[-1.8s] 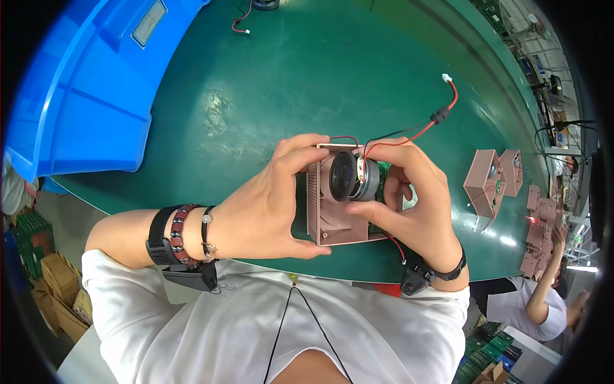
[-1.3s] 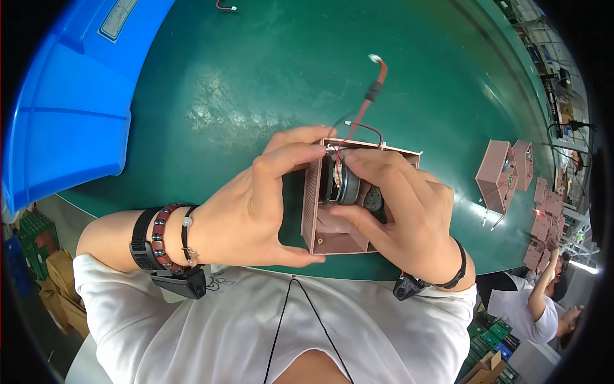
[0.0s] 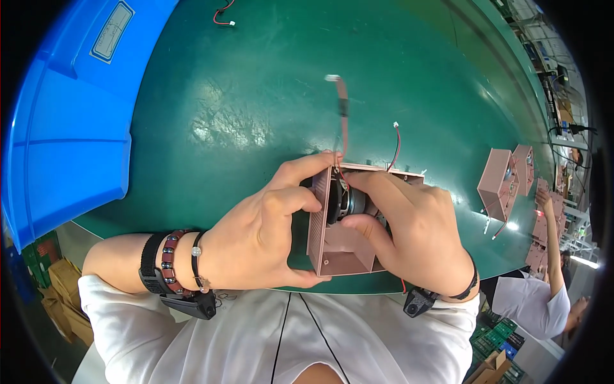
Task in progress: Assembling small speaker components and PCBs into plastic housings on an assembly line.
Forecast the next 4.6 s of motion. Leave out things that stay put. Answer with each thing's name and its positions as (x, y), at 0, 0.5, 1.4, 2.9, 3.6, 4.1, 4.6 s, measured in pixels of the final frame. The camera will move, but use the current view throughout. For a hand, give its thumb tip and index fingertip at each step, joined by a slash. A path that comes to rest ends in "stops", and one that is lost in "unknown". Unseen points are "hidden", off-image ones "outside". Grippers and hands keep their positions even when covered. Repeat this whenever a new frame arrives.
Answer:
pink plastic housing with circuit board: (363, 221) (362, 221) (360, 223) (371, 222) (371, 222) (357, 236) (359, 247)
round black speaker with wires: (345, 199) (345, 198) (342, 204) (345, 196) (336, 219) (339, 208) (333, 225)
pink plastic housing with circuit board: hidden hidden hidden outside (361, 22) stops
left hand: (326, 280)/(319, 204) (323, 269)/(314, 205) (318, 289)/(309, 224) (314, 163)/(328, 153) (335, 208)/(344, 191) (339, 229)/(356, 150) (335, 244)/(362, 174)
right hand: (349, 224)/(357, 180) (350, 219)/(352, 177) (346, 221)/(362, 190) (344, 23)/(361, 12) (371, 198)/(378, 186) (394, 204)/(403, 198) (382, 238)/(386, 234)

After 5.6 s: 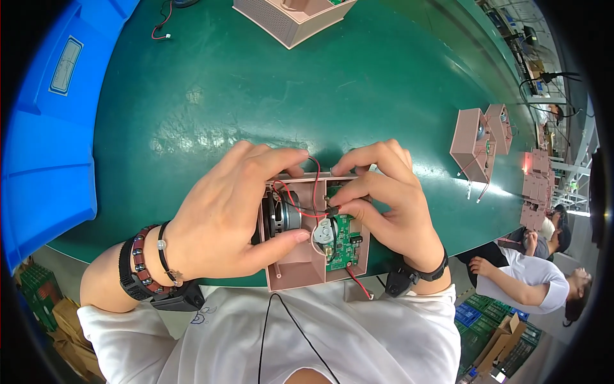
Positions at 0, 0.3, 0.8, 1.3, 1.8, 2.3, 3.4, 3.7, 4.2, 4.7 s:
round black speaker with wires: (284, 211) (287, 213) (288, 211) (289, 210) (287, 209) (287, 210) (286, 207) (289, 222) (289, 215) (285, 215)
left hand: (293, 232)/(304, 153) (297, 229)/(310, 150) (295, 228)/(305, 148) (300, 228)/(309, 150) (294, 226)/(306, 149) (295, 228)/(305, 148) (295, 227)/(307, 150) (291, 203)/(294, 173) (293, 177)/(294, 164) (298, 187)/(292, 184)
right hand: (341, 210)/(341, 202) (342, 208)/(345, 199) (342, 206)/(348, 198) (353, 190)/(353, 191) (341, 198)/(342, 196) (341, 202)/(339, 196) (339, 181)/(348, 179) (326, 217)/(339, 200) (305, 261)/(311, 256) (321, 189)/(332, 176)

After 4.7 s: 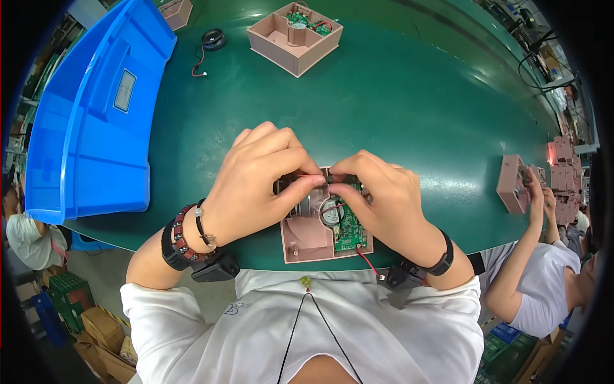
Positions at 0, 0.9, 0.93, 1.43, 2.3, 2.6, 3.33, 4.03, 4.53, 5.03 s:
pink plastic housing with circuit board: (326, 216) (326, 216) (326, 216) (326, 216) (326, 216) (329, 211) (486, 116) stops
round black speaker with wires: (301, 203) (302, 204) (302, 204) (302, 204) (302, 204) (302, 204) (486, 102) stops
pink plastic housing with circuit board: (295, 38) (295, 38) (295, 38) (295, 38) (295, 38) (295, 38) (306, 57) (329, 209) stops
round black speaker with wires: (213, 39) (213, 39) (213, 39) (213, 39) (213, 39) (213, 39) (213, 39) (213, 39) (220, 78) (342, 213)
pink plastic housing with circuit board: (176, 12) (176, 12) (176, 12) (176, 12) (176, 12) (176, 12) (176, 12) outside (330, 51) (336, 57)
left hand: (312, 183)/(308, 180) (290, 165)/(289, 148) (285, 159)/(284, 142) (309, 151)/(310, 138) (313, 189)/(313, 187) (288, 144)/(299, 143) (312, 40)/(314, 25) (202, 78)/(198, 67) (207, 53)/(217, 62) (164, 167)/(275, 169)
right hand: (334, 186)/(340, 173) (399, 174)/(419, 132) (377, 207)/(394, 167) (328, 253)/(336, 241) (346, 188)/(344, 187) (341, 229)/(335, 222) (443, 126)/(451, 102) (345, 10)/(348, 1) (340, 77)/(338, 61) (335, 242)/(300, 190)

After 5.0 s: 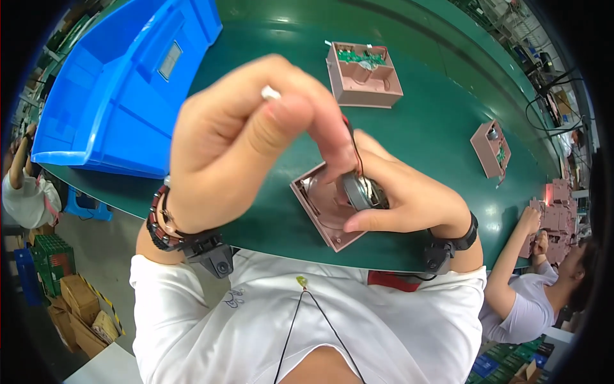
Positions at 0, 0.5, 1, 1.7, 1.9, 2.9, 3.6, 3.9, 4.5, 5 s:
pink plastic housing with circuit board: (339, 202) (339, 202) (339, 202) (338, 182) (338, 187) (338, 195) (338, 193) (338, 193) (339, 189) (342, 179)
round black speaker with wires: (363, 191) (364, 213) (418, 141) (376, 146) (338, 162) (321, 180) (320, 180) (319, 174) (318, 173) (326, 162)
left hand: (291, 95)/(333, 135) (283, 54)/(328, 80) (339, 145)/(331, 108) (298, 222)/(299, 218) (297, 231)/(303, 225) (297, 234)/(296, 237) (296, 228)/(310, 223) (277, 196)/(305, 178) (285, 183)/(311, 170) (335, 158)/(333, 128)
right hand: (345, 228)/(322, 177) (383, 232)/(350, 174) (430, 178)/(410, 125) (368, 178)/(374, 120) (338, 191)/(345, 139) (328, 208)/(331, 167) (328, 208)/(329, 166) (327, 205)/(328, 165) (368, 129)/(363, 103) (361, 138)/(362, 129)

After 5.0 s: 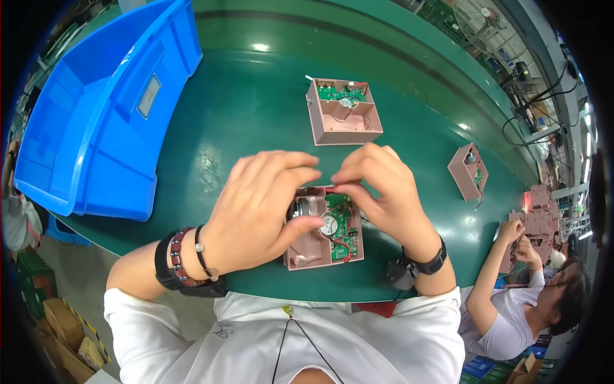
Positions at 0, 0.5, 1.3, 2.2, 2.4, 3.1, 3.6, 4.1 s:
round black speaker with wires: (306, 208) (301, 218) (301, 214) (299, 218) (298, 217) (298, 221) (300, 222) hidden
left hand: (316, 206)/(313, 178) (319, 196)/(313, 189) (302, 247)/(296, 236) (301, 261)/(293, 252) (300, 262)/(295, 253) (303, 197)/(305, 189) (303, 209)/(307, 201) (307, 223)/(307, 204)
right hand: (340, 181)/(342, 174) (338, 194)/(341, 181) (334, 203)/(339, 197) (336, 212)/(342, 203) (334, 202)/(339, 197) (325, 205)/(329, 194) (336, 204)/(337, 202) (331, 207)/(336, 202)

